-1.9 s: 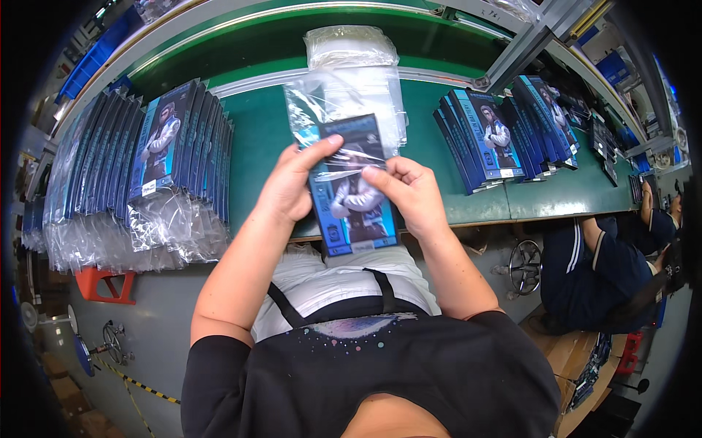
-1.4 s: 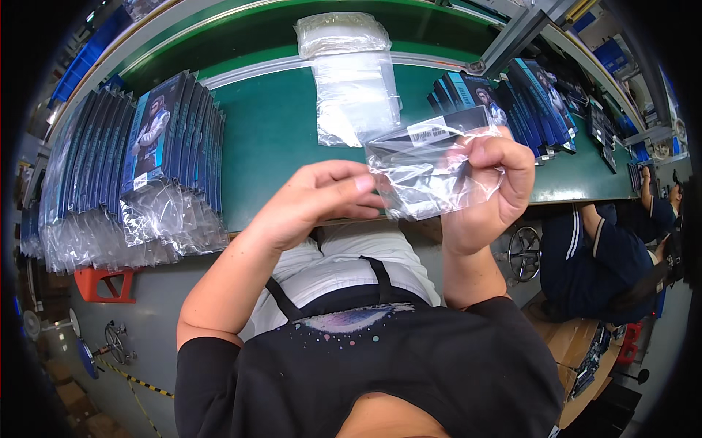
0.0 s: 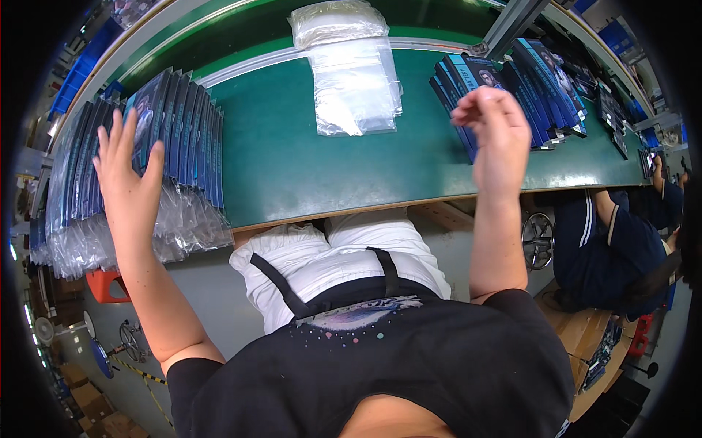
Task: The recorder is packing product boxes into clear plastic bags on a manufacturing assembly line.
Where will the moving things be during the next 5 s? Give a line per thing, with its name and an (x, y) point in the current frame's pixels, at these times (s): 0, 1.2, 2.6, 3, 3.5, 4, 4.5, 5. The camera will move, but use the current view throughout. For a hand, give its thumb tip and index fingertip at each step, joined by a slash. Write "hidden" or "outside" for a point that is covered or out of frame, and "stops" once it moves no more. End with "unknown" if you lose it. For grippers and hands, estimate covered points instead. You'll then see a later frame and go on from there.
blue battery product box: (483, 79) (378, 169) (333, 112) (376, 180) (327, 170) (113, 116) (130, 128) (130, 128)
blue battery product box: hidden (486, 103) (486, 103) (486, 103) (486, 103) (486, 103) (486, 103) (499, 109)
clear plastic bag: (354, 90) (350, 76) (322, 100) (369, 199) (316, 179) (112, 126) (130, 139) (130, 139)
left hand: (151, 141)/(144, 111) (321, 128)/(329, 115) (330, 130)/(345, 122) (330, 149)/(378, 164) (266, 214)/(296, 145) (119, 164)/(104, 113) (202, 139)/(200, 115) (329, 132)/(340, 120)
right hand: (486, 91)/(473, 95) (389, 141)/(363, 119) (370, 173)/(379, 88) (373, 191)/(353, 177) (405, 121)/(398, 121) (441, 99)/(430, 111) (471, 82)/(496, 74) (520, 98)/(488, 78)

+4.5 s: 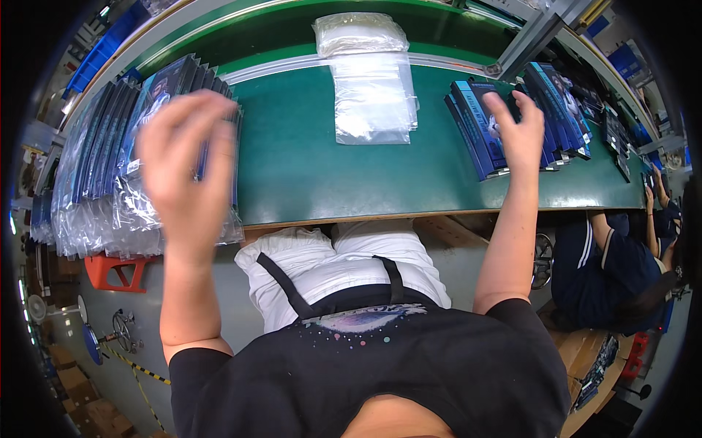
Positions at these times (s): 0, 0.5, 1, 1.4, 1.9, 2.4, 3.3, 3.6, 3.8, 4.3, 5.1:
blue battery product box: (490, 123) (509, 130) (386, 187) (395, 181) (382, 167) (343, 161) (356, 168) (338, 182) (262, 105) (151, 105) (151, 105)
blue battery product box: hidden (486, 129) (486, 129) (486, 129) (486, 129) (486, 129) (486, 129) (486, 129) (486, 129) (486, 129) (442, 167)
clear plastic bag: (373, 99) (372, 97) (375, 89) (376, 89) (378, 97) (314, 113) (347, 176) (328, 190) (254, 117) (149, 116) (149, 116)
left hand: (230, 132)/(232, 108) (346, 141)/(358, 130) (345, 133)/(354, 123) (335, 131)/(341, 123) (337, 129)/(337, 114) (314, 111)/(330, 110) (310, 209)/(329, 172) (291, 220)/(311, 172) (218, 190)/(214, 122) (187, 106)/(159, 75) (345, 135)/(350, 127)
right hand: (484, 103)/(507, 97) (529, 121)/(500, 101) (397, 154)/(376, 137) (405, 154)/(397, 133) (396, 150)/(403, 145) (371, 219)/(385, 128) (424, 143)/(423, 124) (414, 135)/(408, 142) (434, 120)/(424, 121) (471, 109)/(491, 102) (450, 147)/(421, 140)

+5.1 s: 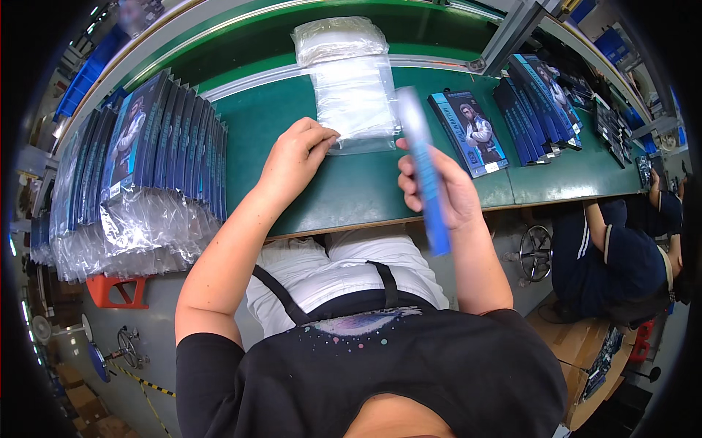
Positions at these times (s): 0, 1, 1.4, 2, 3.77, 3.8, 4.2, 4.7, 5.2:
blue battery product box: (423, 172) (369, 172) (322, 180) (376, 227) (106, 149) (106, 149) (106, 149) (119, 158) (117, 172)
clear plastic bag: (355, 106) (357, 100) (297, 126) (362, 248) (114, 150) (114, 150) (114, 150) (125, 169) (121, 184)
stack of bagged blue boxes: (173, 161) (173, 161) (173, 161) (173, 161) (173, 161) (173, 161) (173, 161) (171, 176) (162, 187)
left hand: (328, 144)/(333, 136) (321, 156)/(329, 137) (295, 129)/(310, 128) (356, 178)/(392, 187) (129, 164)/(113, 136) (126, 165)/(108, 139) (129, 250)/(181, 242) (144, 222)/(192, 199) (137, 253)/(173, 228)
right hand: (433, 149)/(403, 144) (381, 151)/(388, 148) (352, 208)/(358, 161) (408, 209)/(389, 204) (262, 133)/(260, 129) (249, 125)/(250, 122) (197, 69)/(216, 98) (186, 82)/(196, 113) (202, 99)/(205, 119)

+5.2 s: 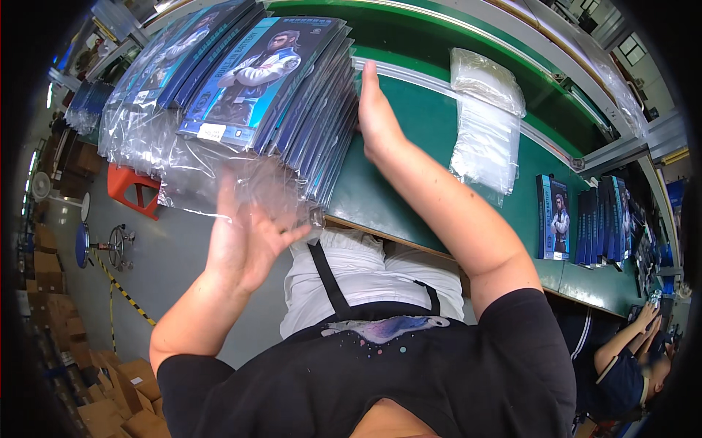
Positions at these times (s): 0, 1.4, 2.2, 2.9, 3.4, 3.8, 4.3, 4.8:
blue battery product box: (258, 79) (265, 60) stops
blue battery product box: (557, 218) (557, 218) (553, 223) (485, 241) (471, 230) (458, 234) (547, 188) (502, 183)
clear plastic bag: (249, 94) (258, 71) stops
clear plastic bag: (485, 145) (485, 145) (488, 151) (487, 145) (496, 150) (457, 167) (555, 214) (487, 195)
left hand: (223, 176)/(271, 170) (438, 222)/(461, 204) (456, 178)/(464, 173) (444, 172)/(449, 166) (451, 181)/(469, 173) (461, 171)/(462, 174) (510, 241)/(514, 242) (470, 194)/(473, 146)
right hand: (367, 65)/(344, 82) (468, 369)/(474, 353) (565, 223)/(560, 204) (500, 223)/(483, 194) (492, 213)/(491, 203) (482, 222)/(479, 231) (566, 240)/(578, 226) (484, 283)/(513, 228)

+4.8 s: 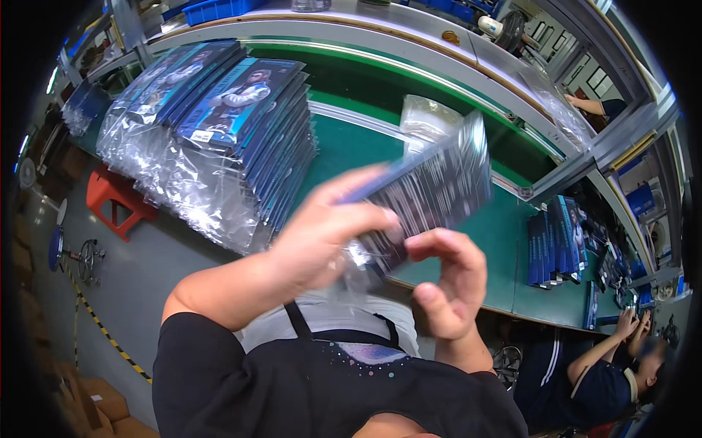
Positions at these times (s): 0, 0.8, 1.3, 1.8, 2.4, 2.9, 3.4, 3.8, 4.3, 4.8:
blue battery product box: (422, 197) (231, 91) stops
blue battery product box: (573, 232) (573, 232) (569, 224) (532, 243) (419, 250) (421, 247) (408, 260) (406, 270) (384, 250) (491, 268)
clear plastic bag: (409, 208) (224, 99) stops
clear plastic bag: (434, 178) (434, 178) (434, 178) (434, 182) (436, 176) (434, 174) (434, 183) (432, 189) (395, 209) (492, 278)
left hand: (388, 203)/(397, 168) (342, 208)/(357, 192) (393, 207)/(408, 202) (389, 200)/(403, 200) (403, 192)/(410, 185) (392, 194)/(398, 189) (386, 207)/(398, 200) (386, 220)/(396, 216) (395, 200)/(402, 204) (427, 241)/(429, 265)
right hand: (410, 286)/(431, 232) (458, 232)/(455, 223) (564, 221)/(593, 211) (559, 223)/(522, 213) (444, 233)/(426, 211) (442, 229)/(442, 207) (431, 244)/(437, 227) (428, 251)/(432, 235) (409, 271)/(417, 242) (507, 266)/(520, 251)

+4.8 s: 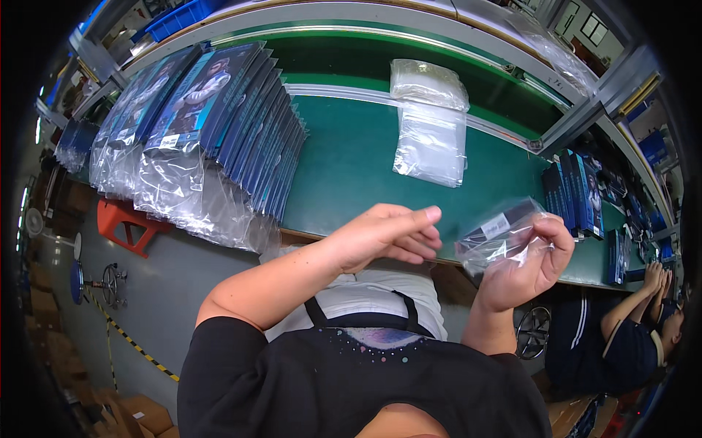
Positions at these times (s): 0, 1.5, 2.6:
blue battery product box: (502, 230) (201, 84) (203, 77)
clear plastic bag: (505, 241) (194, 101) (197, 93)
left hand: (430, 208)/(438, 233) (206, 168)/(198, 89) (324, 157)/(316, 137)
right hand: (519, 226)/(532, 210) (504, 206)/(496, 194) (487, 212)/(477, 209)

